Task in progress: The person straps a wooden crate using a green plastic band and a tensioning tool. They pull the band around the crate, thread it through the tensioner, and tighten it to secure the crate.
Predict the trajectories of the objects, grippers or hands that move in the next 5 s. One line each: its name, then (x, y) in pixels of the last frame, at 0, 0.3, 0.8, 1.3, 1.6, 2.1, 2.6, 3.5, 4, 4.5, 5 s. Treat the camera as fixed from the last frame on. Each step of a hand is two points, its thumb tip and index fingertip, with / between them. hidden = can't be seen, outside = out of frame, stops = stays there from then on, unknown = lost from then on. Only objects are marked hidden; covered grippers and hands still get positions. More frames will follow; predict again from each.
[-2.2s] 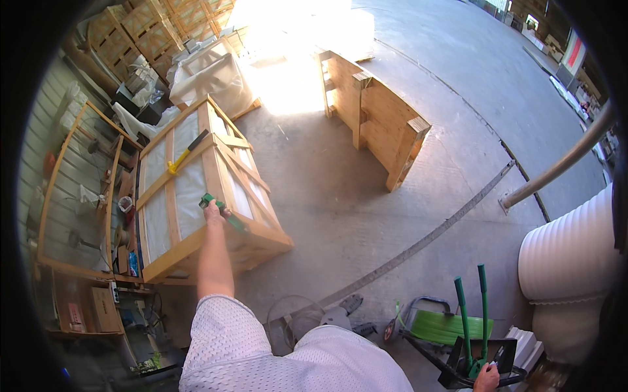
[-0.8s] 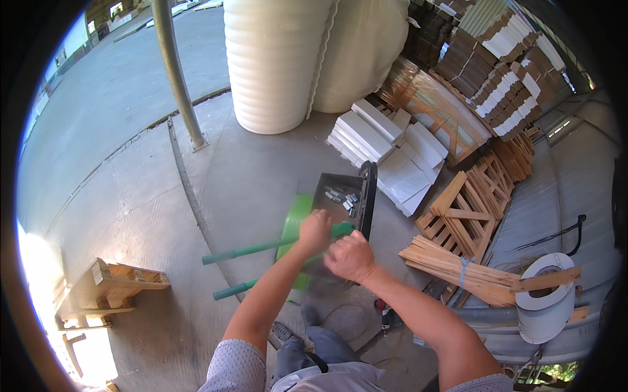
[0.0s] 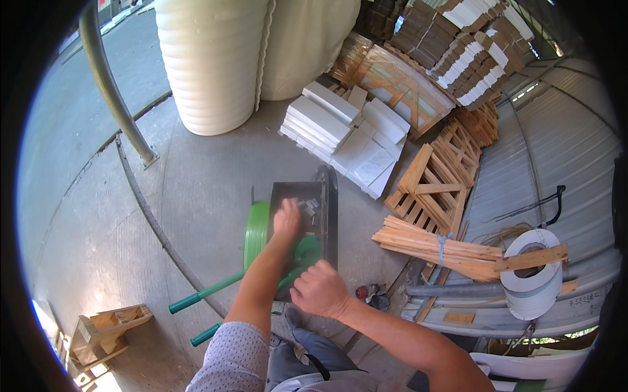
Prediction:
small metal strap seals: (302, 205) (302, 205) (295, 204) (294, 207) (294, 211) (277, 228) (237, 309) outside outside stops
left hand: (295, 212)/(292, 207) (298, 219)/(292, 211) (297, 218)/(292, 212) (295, 217)/(294, 214) (288, 211)/(291, 210) (277, 230)/(278, 228) (237, 313)/(239, 304) outside outside outside (265, 385)/(270, 384)
right hand: (297, 290)/(307, 291) (296, 289)/(307, 290) (296, 289)/(306, 289) (297, 288)/(306, 288) (297, 288)/(306, 288) (298, 285)/(308, 286) (298, 281)/(310, 282) (294, 271)/(302, 261) (294, 259)/(302, 247) (299, 257)/(308, 252) (303, 270)/(319, 269)

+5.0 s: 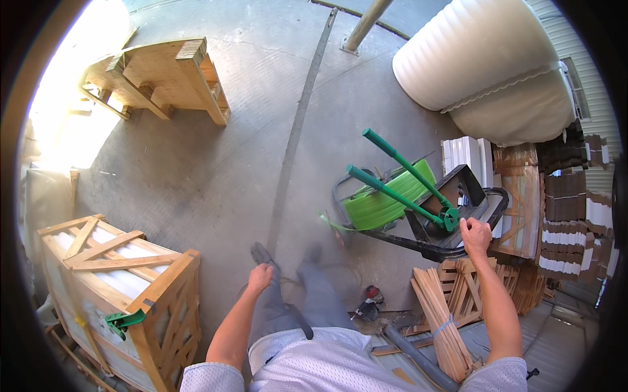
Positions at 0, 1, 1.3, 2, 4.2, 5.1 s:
green plastic strapping band: (332, 222) (332, 222) (326, 235) (269, 283) outside outside
left hand: (270, 269)/(270, 273) (330, 238)/(328, 239) (328, 247)/(326, 251) (272, 292)/(274, 294) outside outside
right hand: (464, 220)/(469, 230) (484, 232)/(488, 243) (483, 231)/(486, 239) (468, 214)/(477, 217) outside outside

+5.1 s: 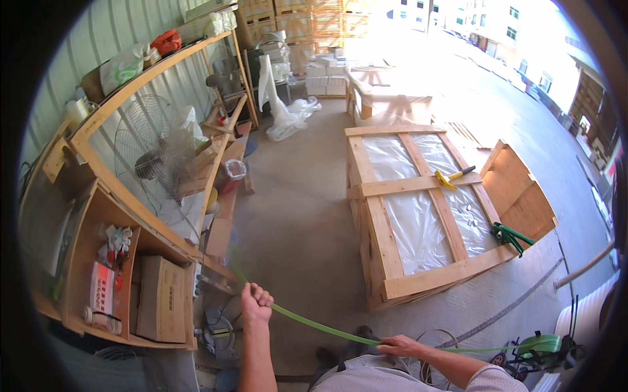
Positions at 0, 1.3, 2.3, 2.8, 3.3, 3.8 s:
green plastic strapping band: (309, 322) (316, 242) (276, 203) (296, 182) (304, 152) (297, 112)
left hand: (247, 282)/(253, 288) (263, 174)/(263, 180) (234, 141)/(235, 145) (269, 120)/(270, 123) (275, 100)/(276, 103) (263, 71)/(263, 76)
right hand: (380, 349)/(381, 349) (394, 307)/(399, 315) (334, 271)/(342, 281) (339, 263)/(343, 278) (320, 235)/(321, 250) (278, 179)/(276, 193)

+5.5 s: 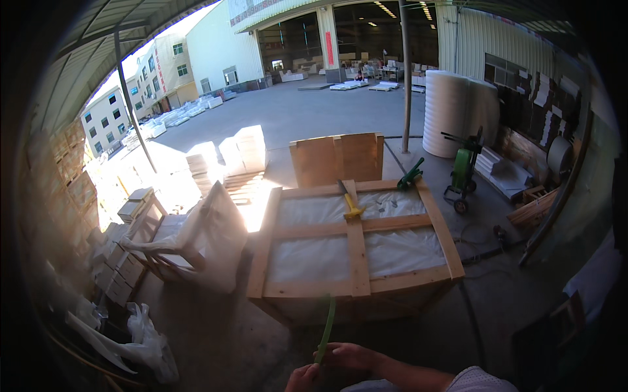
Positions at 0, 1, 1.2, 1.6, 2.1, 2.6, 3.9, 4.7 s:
green plastic strapping band: (325, 338) (298, 338) (327, 344) (302, 372) (322, 373) (331, 362) (337, 352) (324, 348)
left hand: (315, 365)/(322, 368) (309, 360)/(318, 369) (328, 382)/(329, 383) (291, 365)/(300, 360) (326, 372)/(331, 372) (336, 374)/(342, 380) (337, 372)/(348, 380) (324, 374)/(332, 382)
right hand: (331, 361)/(318, 361) (326, 376)/(316, 374) (328, 337)/(316, 336) (316, 385)/(312, 387) (324, 373)/(321, 367) (329, 356)/(330, 364) (337, 332)/(341, 344) (327, 328)/(322, 336)

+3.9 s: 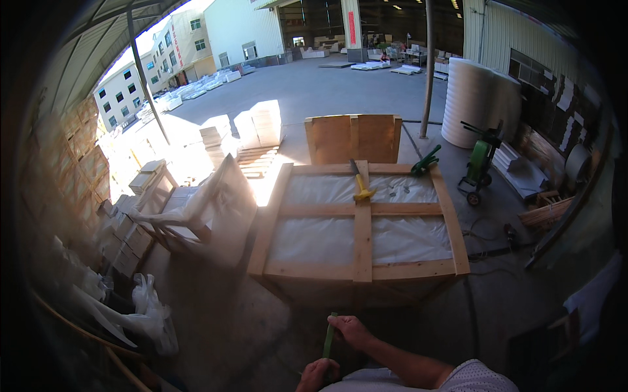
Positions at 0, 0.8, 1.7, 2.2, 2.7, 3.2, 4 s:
green plastic strapping band: (329, 339) (319, 333) (322, 329) (322, 338) (313, 330) (306, 336) (324, 356)
left hand: (327, 360)/(337, 368) (314, 359)/(321, 368) (313, 361)/(318, 370) (313, 364)/(318, 374) (307, 370)/(314, 379) (304, 373)/(311, 382) outside
right hand: (331, 318)/(334, 331) (322, 313)/(317, 320) (323, 312)/(318, 313) (323, 319)/(321, 322) (310, 340)/(306, 340) (303, 353)/(302, 352) (332, 324)/(332, 324)

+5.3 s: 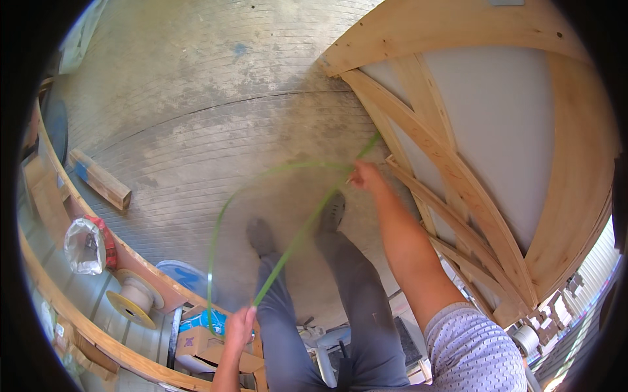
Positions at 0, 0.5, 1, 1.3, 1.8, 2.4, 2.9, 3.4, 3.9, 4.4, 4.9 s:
green plastic strapping band: (309, 225) (321, 213) (321, 202) (318, 197) (338, 158) (489, 222) stops
left hand: (254, 310)/(253, 318) (292, 261)/(289, 267) (297, 238)/(294, 248) (286, 238)/(283, 248) (315, 168)/(311, 168) (248, 284)/(249, 286) (255, 325)/(259, 324) (269, 315)/(265, 310) (407, 335)/(396, 330) (486, 351)/(481, 348) (527, 299)/(536, 292)
right hand: (351, 163)/(348, 169) (345, 167)/(343, 172) (329, 179)/(327, 187) (352, 159)/(347, 167) (298, 209)/(296, 211) (337, 217)/(333, 220) (376, 285)/(370, 286) (389, 346)/(382, 343) (348, 359)/(342, 359) (411, 357)/(408, 355) (416, 351)/(413, 350)

